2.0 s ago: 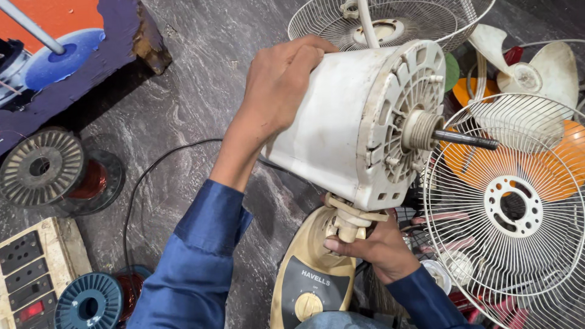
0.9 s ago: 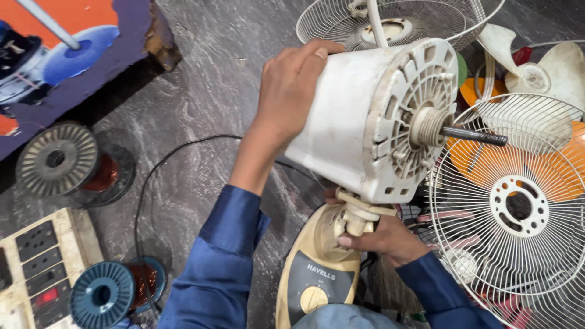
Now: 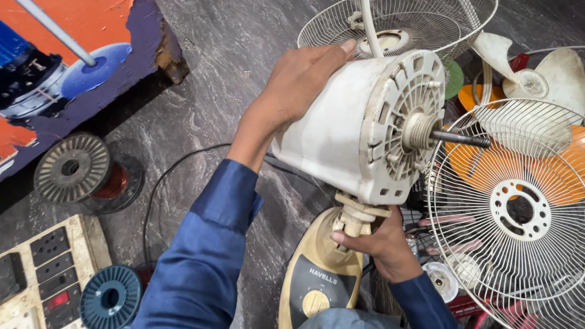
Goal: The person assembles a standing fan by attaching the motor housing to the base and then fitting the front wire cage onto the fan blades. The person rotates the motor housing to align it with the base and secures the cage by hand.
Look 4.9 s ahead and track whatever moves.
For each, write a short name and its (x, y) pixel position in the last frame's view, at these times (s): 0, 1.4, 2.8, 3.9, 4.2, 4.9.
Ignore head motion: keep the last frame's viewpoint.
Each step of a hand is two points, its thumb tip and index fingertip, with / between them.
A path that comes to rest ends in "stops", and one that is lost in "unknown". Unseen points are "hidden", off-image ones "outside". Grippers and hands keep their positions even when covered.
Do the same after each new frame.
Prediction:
white Havells fan body (motor housing on cream base): (356, 142) (353, 142) (359, 130) (367, 132) (359, 130) (355, 126)
left hand: (346, 47)/(345, 67) (392, 224)/(289, 180) (341, 194)/(289, 158) (342, 190)/(277, 147) (330, 183)/(283, 156) (347, 181)/(292, 161)
right hand: (337, 239)/(355, 185) (348, 235)/(357, 176) (361, 235)/(361, 188) (369, 234)/(371, 178) (366, 233)/(364, 184) (366, 230)/(359, 183)

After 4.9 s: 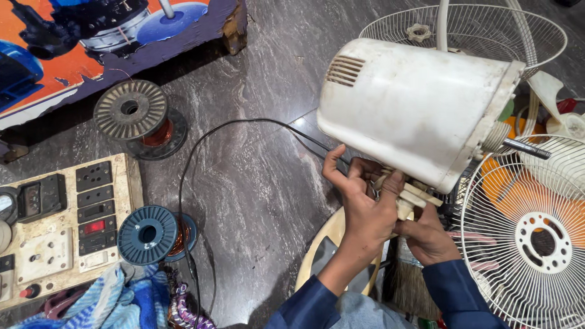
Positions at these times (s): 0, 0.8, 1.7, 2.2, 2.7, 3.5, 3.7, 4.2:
white Havells fan body (motor housing on cream base): (411, 126) (409, 127) (412, 124) (407, 130) (415, 134) (420, 137) (424, 138) (417, 140)
left hand: (401, 172)/(348, 145) (396, 168)/(335, 144) (453, 201)/(364, 151) (392, 94)/(323, 46) (420, 68)/(410, 54) (390, 64)/(405, 61) (377, 65)/(399, 65) (386, 71)/(395, 60)
right hand: (394, 226)/(393, 183) (391, 224)/(395, 179) (392, 220)/(398, 174) (386, 227)/(386, 184) (382, 228)/(383, 189) (382, 234)/(382, 193) (381, 235)/(380, 193) (379, 232)/(387, 199)

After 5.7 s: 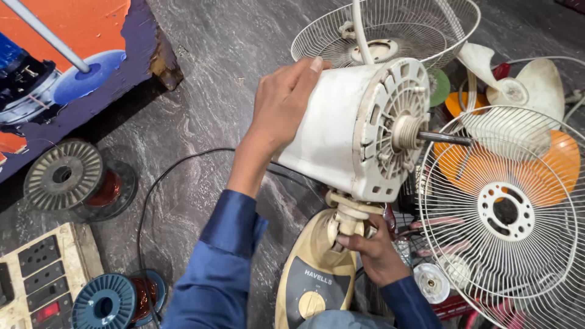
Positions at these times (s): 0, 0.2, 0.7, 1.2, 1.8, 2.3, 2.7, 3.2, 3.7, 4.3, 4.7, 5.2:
white Havells fan body (motor housing on cream base): (352, 142) (346, 139) (342, 135) (339, 132) (347, 138) (343, 137) (346, 135) (348, 137) (342, 136) (344, 140) (347, 141) (349, 144)
left hand: (317, 64)/(325, 67) (362, 61)/(375, 29) (422, 131)/(507, 102) (447, 132)/(509, 107) (333, 63)/(328, 54) (265, 88)/(274, 90) (265, 87)/(273, 100) (265, 90)/(273, 102) (262, 94)/(271, 100) (264, 100)/(280, 100) (267, 101)/(289, 102) (272, 104)/(293, 102)
right hand: (345, 239)/(347, 210) (346, 235)/(343, 205) (347, 231)/(345, 204) (348, 232)/(347, 203) (347, 231)/(346, 200) (347, 229)/(349, 193) (346, 225)/(350, 190) (345, 227)/(350, 190) (342, 226)/(350, 189) (341, 234)/(345, 194) (342, 238)/(348, 199) (341, 243)/(346, 205)

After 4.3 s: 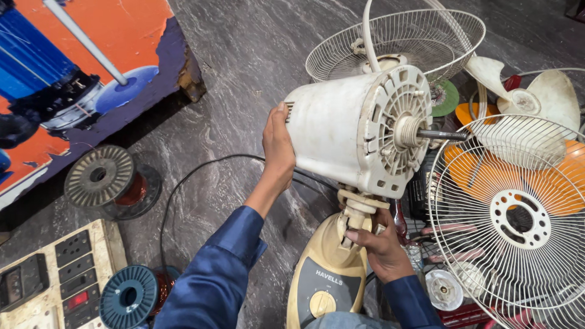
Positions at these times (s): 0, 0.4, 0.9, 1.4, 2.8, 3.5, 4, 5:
white Havells fan body (motor housing on cream base): (355, 144) (358, 145) (360, 147) (362, 146) (370, 138) (368, 135) (362, 138) (351, 138)
left hand: (281, 107)/(295, 108) (284, 108)/(304, 110) (287, 111)/(307, 110) (288, 113)/(308, 112) (16, 317)/outside outside outside (355, 267)/(318, 225)
right hand: (352, 235)/(356, 198) (353, 239)/(360, 203) (352, 244)/(357, 209) (352, 247)/(355, 211) (364, 224)/(369, 190) (364, 223)/(367, 188) (356, 225)/(361, 188) (353, 227)/(358, 194)

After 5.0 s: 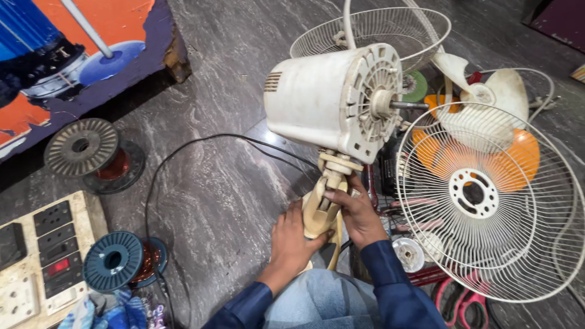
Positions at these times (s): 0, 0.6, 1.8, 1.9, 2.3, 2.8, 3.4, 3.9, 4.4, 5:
white Havells fan body (motor housing on cream base): (329, 114) (334, 145) (328, 147) stops
white wire fan cage with perforated hub: (473, 193) (473, 193) (473, 193) (473, 193) (468, 198) (460, 226) (486, 223) (451, 236) (451, 238) (447, 227)
left hand: (330, 235)/(298, 198) (319, 262)/(289, 216) (423, 260)/(407, 222) (433, 237)/(400, 197) (403, 216)/(379, 177) (396, 199)/(373, 181) (434, 192)/(403, 161) (395, 239)/(362, 196) (391, 178)/(379, 137) (375, 200)/(356, 190)
right hand: (330, 197)/(335, 169) (317, 228)/(331, 197) (395, 249)/(385, 243) (430, 262)/(415, 259) (501, 290)/(486, 294) (469, 323)/(474, 315) (466, 317)/(471, 324) (482, 320)/(498, 319) (475, 327)/(490, 325) (504, 310)/(540, 313)

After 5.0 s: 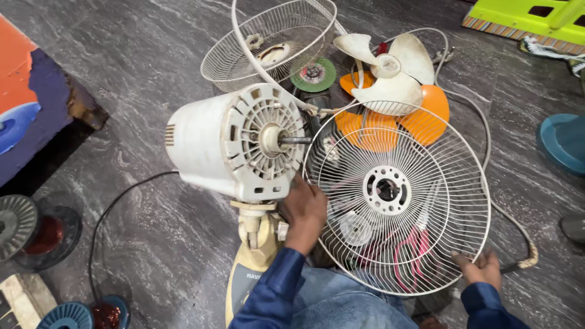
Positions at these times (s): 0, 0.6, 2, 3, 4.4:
white wire fan cage with perforated hub: (388, 190) (407, 199) (327, 129) (280, 146) (282, 147)
left hand: (317, 186)/(300, 181) (342, 167)/(335, 152) (167, 210)/(6, 230) (131, 222)/outside (150, 234)/outside
right hand: (455, 246)/(484, 238) (438, 279)/(468, 275) (375, 205)/(389, 187) (349, 208)/(359, 192) (348, 205)/(357, 188)

